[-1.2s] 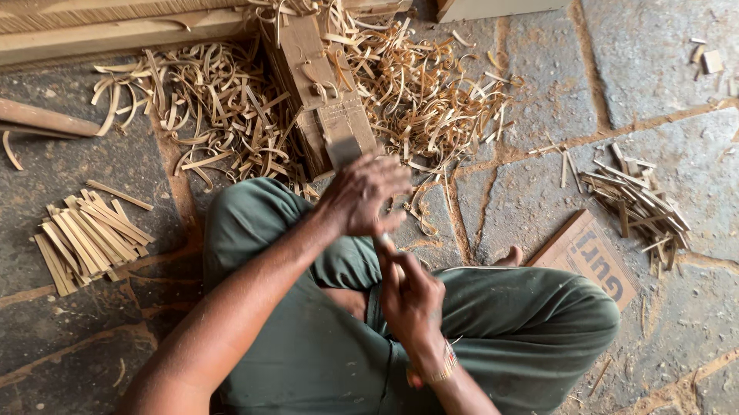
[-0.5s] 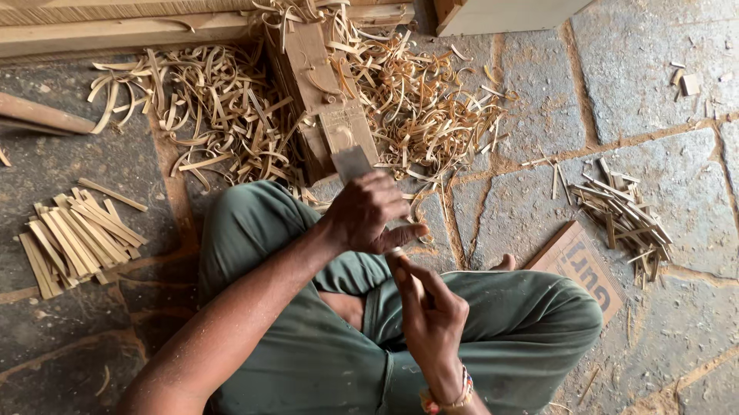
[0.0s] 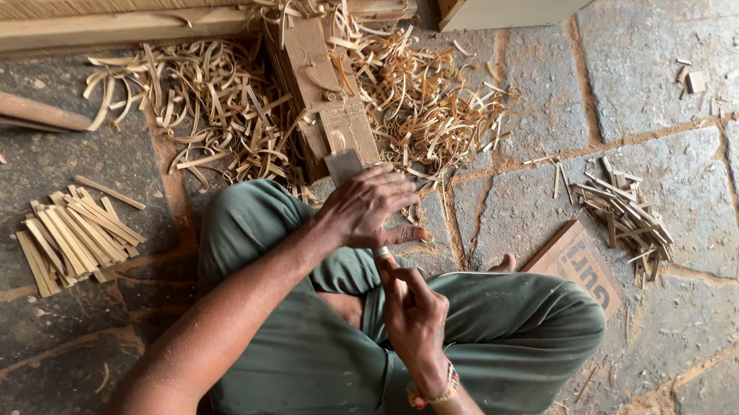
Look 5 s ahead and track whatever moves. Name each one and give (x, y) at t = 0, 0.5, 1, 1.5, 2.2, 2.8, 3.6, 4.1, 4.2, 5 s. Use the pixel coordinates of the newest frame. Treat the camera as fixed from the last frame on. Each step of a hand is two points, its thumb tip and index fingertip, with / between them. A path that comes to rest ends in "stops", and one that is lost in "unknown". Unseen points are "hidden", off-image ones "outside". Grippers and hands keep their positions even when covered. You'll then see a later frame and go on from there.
wide-bladed chisel with wooden handle: (369, 221) (352, 180) (376, 173) (361, 174) (361, 163) (340, 171) (359, 176) (361, 181) (362, 180) (375, 181)
thin wooden strip: (322, 136) (317, 128) (311, 121) (318, 121) (310, 169) (300, 175) (300, 116) (305, 132) stops
left hand: (414, 238)/(414, 198) (399, 175)/(399, 136) (317, 131)/(310, 136) (312, 138)/(303, 137) (302, 166)/(298, 156) (294, 171)/(290, 163) (296, 129)/(299, 140) (304, 128)/(302, 131) (305, 127)/(300, 132) (310, 121)/(299, 129)
right hand: (390, 274)/(391, 276) (370, 222)/(368, 223) (390, 216)/(388, 207) (371, 214)/(372, 206) (364, 202)/(368, 193) (349, 210)/(354, 198) (364, 214)/(371, 208) (366, 220)/(373, 214) (366, 220)/(374, 213) (382, 223)/(389, 212)

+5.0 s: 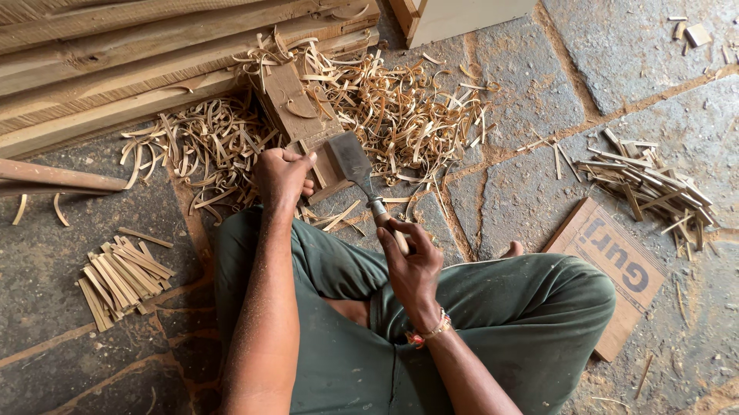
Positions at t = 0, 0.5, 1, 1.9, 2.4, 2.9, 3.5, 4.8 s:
wide-bladed chisel with wooden handle: (371, 194) (371, 244) (370, 248) (345, 206) (377, 220) (368, 234) (345, 195) (353, 184)
thin wooden strip: (311, 163) (313, 162) (313, 162) (313, 162) (313, 162) (313, 162) hidden (314, 184)
left hand: (308, 152)/(301, 162) (411, 259)/(388, 251) (417, 249)/(396, 239) (371, 194)/(376, 156) (409, 225)/(402, 192) (405, 233)/(398, 191) (381, 180)/(379, 143) (313, 186)/(314, 178)
right hand: (383, 231)/(389, 221) (396, 290)/(398, 272) (396, 289)/(396, 277) (359, 238)/(363, 243) (400, 263)/(398, 250) (389, 274)/(389, 271) (363, 230)/(362, 231) (366, 216)/(367, 211)

